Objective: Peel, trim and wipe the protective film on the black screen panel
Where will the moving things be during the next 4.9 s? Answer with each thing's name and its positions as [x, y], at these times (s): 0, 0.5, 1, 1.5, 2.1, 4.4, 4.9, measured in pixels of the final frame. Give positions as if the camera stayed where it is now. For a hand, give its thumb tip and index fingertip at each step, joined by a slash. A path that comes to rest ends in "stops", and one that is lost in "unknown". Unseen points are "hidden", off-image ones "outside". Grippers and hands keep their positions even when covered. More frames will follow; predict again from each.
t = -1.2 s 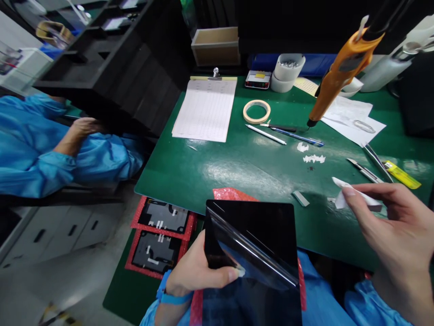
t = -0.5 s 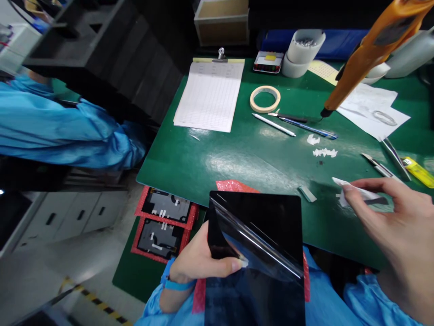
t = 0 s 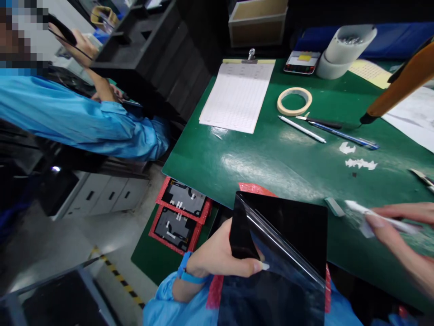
black screen panel: [277, 264] [282, 273] [276, 271] [273, 266] [265, 260] [249, 185] [265, 178]
red bubble wrap sleeve: [269, 257] [273, 264] [269, 261] [264, 256] [260, 254] [243, 189] [246, 191]
white wiping cloth: [352, 207] [308, 199] [363, 193] stops
small white tape tab: [264, 266] [272, 273] [273, 274] [324, 213] hidden hidden hidden
left hand: [269, 273]/[259, 256] [280, 283]/[268, 252] [272, 278]/[273, 227] [266, 244]/[259, 221] [257, 239]/[249, 222] [216, 176]/[213, 156] [228, 179]/[206, 163]

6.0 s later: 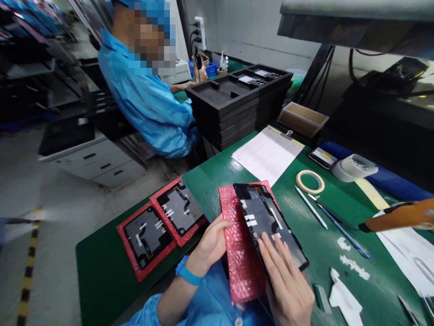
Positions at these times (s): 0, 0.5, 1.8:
black screen panel: [271, 228] [266, 230] [258, 234]
red bubble wrap sleeve: [250, 241] [258, 239] [260, 237]
left hand: [237, 224]/[238, 212] [236, 215]/[242, 204] [246, 226]/[241, 207]
right hand: [273, 268]/[262, 244] [249, 266]/[239, 241] [237, 288]/[239, 252]

